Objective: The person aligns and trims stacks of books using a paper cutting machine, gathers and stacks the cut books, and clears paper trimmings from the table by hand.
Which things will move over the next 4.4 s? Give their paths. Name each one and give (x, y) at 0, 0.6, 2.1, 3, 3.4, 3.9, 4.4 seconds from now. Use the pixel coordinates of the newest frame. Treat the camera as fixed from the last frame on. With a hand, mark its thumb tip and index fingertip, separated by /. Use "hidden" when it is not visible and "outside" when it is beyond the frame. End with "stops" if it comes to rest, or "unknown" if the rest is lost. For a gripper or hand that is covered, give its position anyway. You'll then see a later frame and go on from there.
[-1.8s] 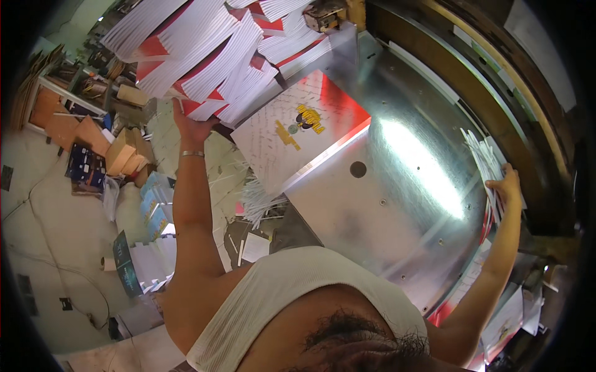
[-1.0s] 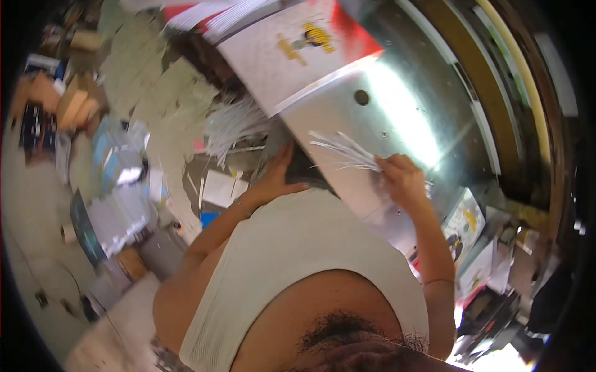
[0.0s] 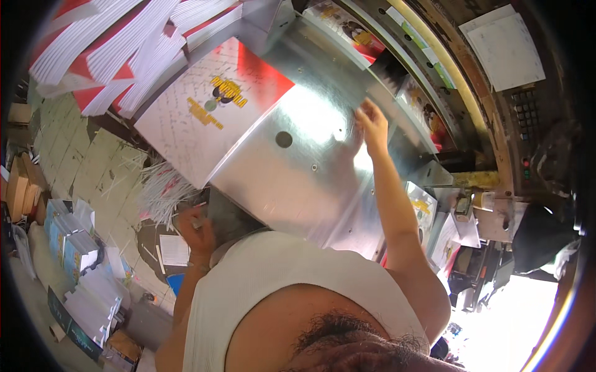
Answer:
stack of red and white books: (343, 33) (343, 22) (323, 138) stops
stack of red and white books: (421, 112) (421, 112) (419, 110) (415, 107) (414, 103) (408, 159) (342, 154)
left hand: (206, 218)/(197, 208) (267, 181)/(264, 178) (293, 185)/(294, 178) (291, 186)/(293, 180) (285, 194)/(286, 190) (277, 208)/(277, 202) (280, 183)/(266, 160)
right hand: (357, 111)/(364, 101) (374, 40)/(374, 45) (440, 133)/(444, 146) (445, 133)/(432, 128) (428, 126)/(425, 121) (441, 210)/(440, 195) (399, 189)/(384, 181)

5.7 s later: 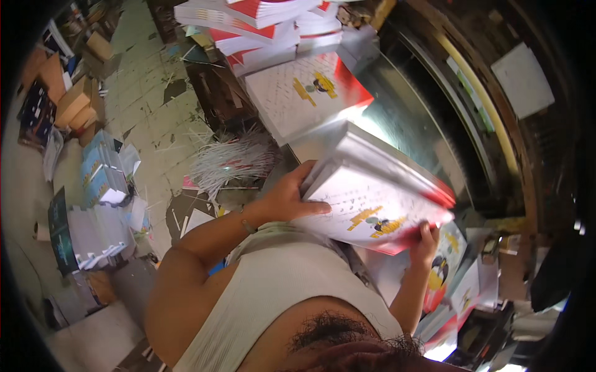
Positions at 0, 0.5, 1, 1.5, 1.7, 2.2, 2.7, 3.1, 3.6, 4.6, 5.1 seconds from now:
stack of red and white books: (391, 160) (396, 160) (389, 170) (389, 173) (394, 172) (357, 149) (319, 128) hidden hidden hidden hidden
stack of red and white books: (372, 206) (381, 187) (382, 189) (381, 189) (384, 191) (320, 97) (309, 82) (318, 77) stops
stack of red and white books: hidden hidden hidden hidden (438, 338) (438, 338) (438, 338) (438, 338) (438, 338) (432, 315) (435, 334)
left hand: (327, 212)/(328, 165) (343, 173)/(339, 130) (336, 179)/(333, 142) (324, 171)/(330, 138) (320, 170)/(325, 142) (266, 102)/(265, 107) (262, 82)/(258, 89) (265, 91)/(263, 90) (343, 189)/(334, 185) (385, 188)/(380, 186) (381, 192)/(378, 188)
right hand: (422, 224)/(426, 216) (410, 213)/(420, 204) (403, 211)/(417, 201) (404, 209)/(414, 199) (404, 210)/(412, 201) (375, 94)/(369, 96) (359, 68)/(354, 69) (408, 138)/(407, 130) (470, 264)/(480, 263) (463, 285)/(473, 290) (476, 308)/(487, 319)

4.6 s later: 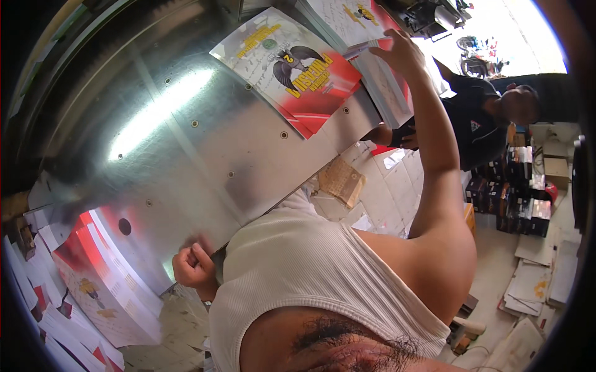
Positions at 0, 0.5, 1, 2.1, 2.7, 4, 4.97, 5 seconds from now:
stack of red and white books: (389, 79) (418, 83) (429, 94) (200, 180) (196, 186) (63, 125) (44, 138) (45, 141)
left hand: (192, 243)/(191, 251) (197, 244)/(193, 250) (205, 262)/(160, 218) (178, 278)/(161, 271) (172, 278)/(156, 276) (44, 170)/(63, 179) (46, 137)/(56, 142) (56, 139)/(58, 141)
right hand: (373, 51)/(389, 33) (424, 45)/(452, 36) unknown

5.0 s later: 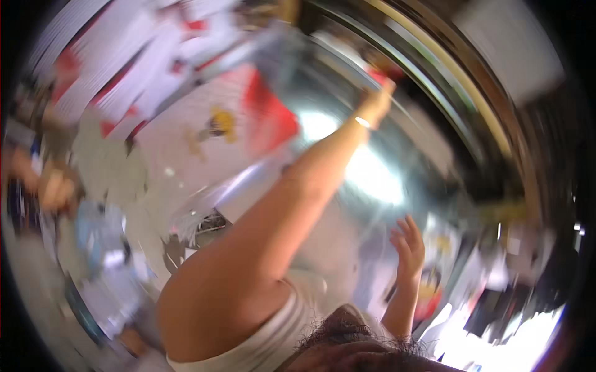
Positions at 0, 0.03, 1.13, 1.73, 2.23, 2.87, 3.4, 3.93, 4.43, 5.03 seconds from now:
stack of red and white books: (359, 59) (357, 60) (388, 85) stops
dark drawer: hidden hidden (382, 333) (385, 345) stops
left hand: (389, 88)/(371, 87) (387, 100)/(373, 92) (381, 229)/(386, 199) (381, 233)/(388, 204) (379, 236)/(384, 207) (383, 230)/(388, 203) unknown
right hand: (400, 236)/(410, 215) (399, 250)/(411, 228) (391, 340)/(395, 330) (379, 363)/(378, 357) (392, 356)/(388, 369) (391, 354)/(387, 367) (391, 352)/(389, 364) (391, 350)/(389, 364) (390, 350)/(389, 363) (396, 349)/(390, 364)

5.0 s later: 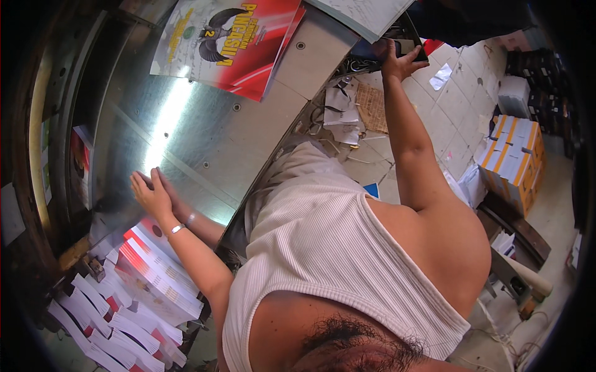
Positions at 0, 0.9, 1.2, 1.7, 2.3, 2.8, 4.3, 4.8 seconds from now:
dark drawer: (383, 50) (383, 50) (383, 50) (375, 60) (378, 57) hidden (383, 49) (382, 50)
left hand: (153, 170)/(133, 172) (154, 171)/(133, 174) (153, 170)/(133, 172) (148, 175)/(129, 177) (153, 183)/(133, 184) (156, 191)/(135, 190) (160, 180)/(142, 180) (159, 173)/(142, 174)
right hand: (388, 39)/(423, 48) (363, 44)/(411, 35) (398, 33)/(436, 39) (392, 53)/(385, 60) (392, 51)/(409, 36) (373, 55)/(398, 35) (401, 54)/(398, 51) (426, 47)/(421, 49)

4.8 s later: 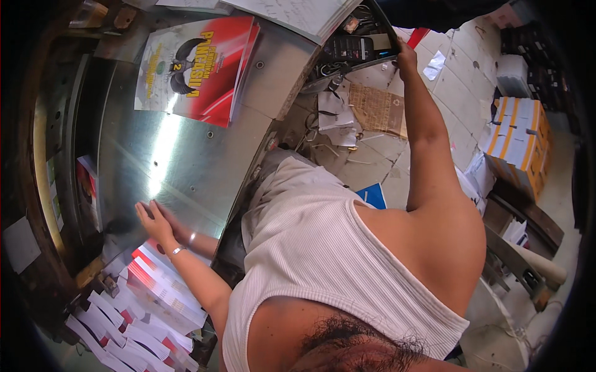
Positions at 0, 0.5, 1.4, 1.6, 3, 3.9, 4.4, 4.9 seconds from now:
stack of red and white books: (298, 13) (298, 13) (298, 13) (298, 13) outside (165, 252) (160, 242) (163, 223)
dark drawer: (354, 48) (348, 49) (337, 53) hidden hidden hidden hidden hidden
left hand: (151, 202)/(138, 203) (152, 203)/(139, 205) (147, 207)/(133, 209) (148, 209)/(135, 209) (151, 234)/(132, 237) (165, 332)/(155, 323) (158, 308)/(145, 309) (161, 293)/(155, 293)
right hand: (399, 37)/(395, 40) (365, 37)/(392, 21) (343, 32)/(350, 28) (388, 3)/outside unknown

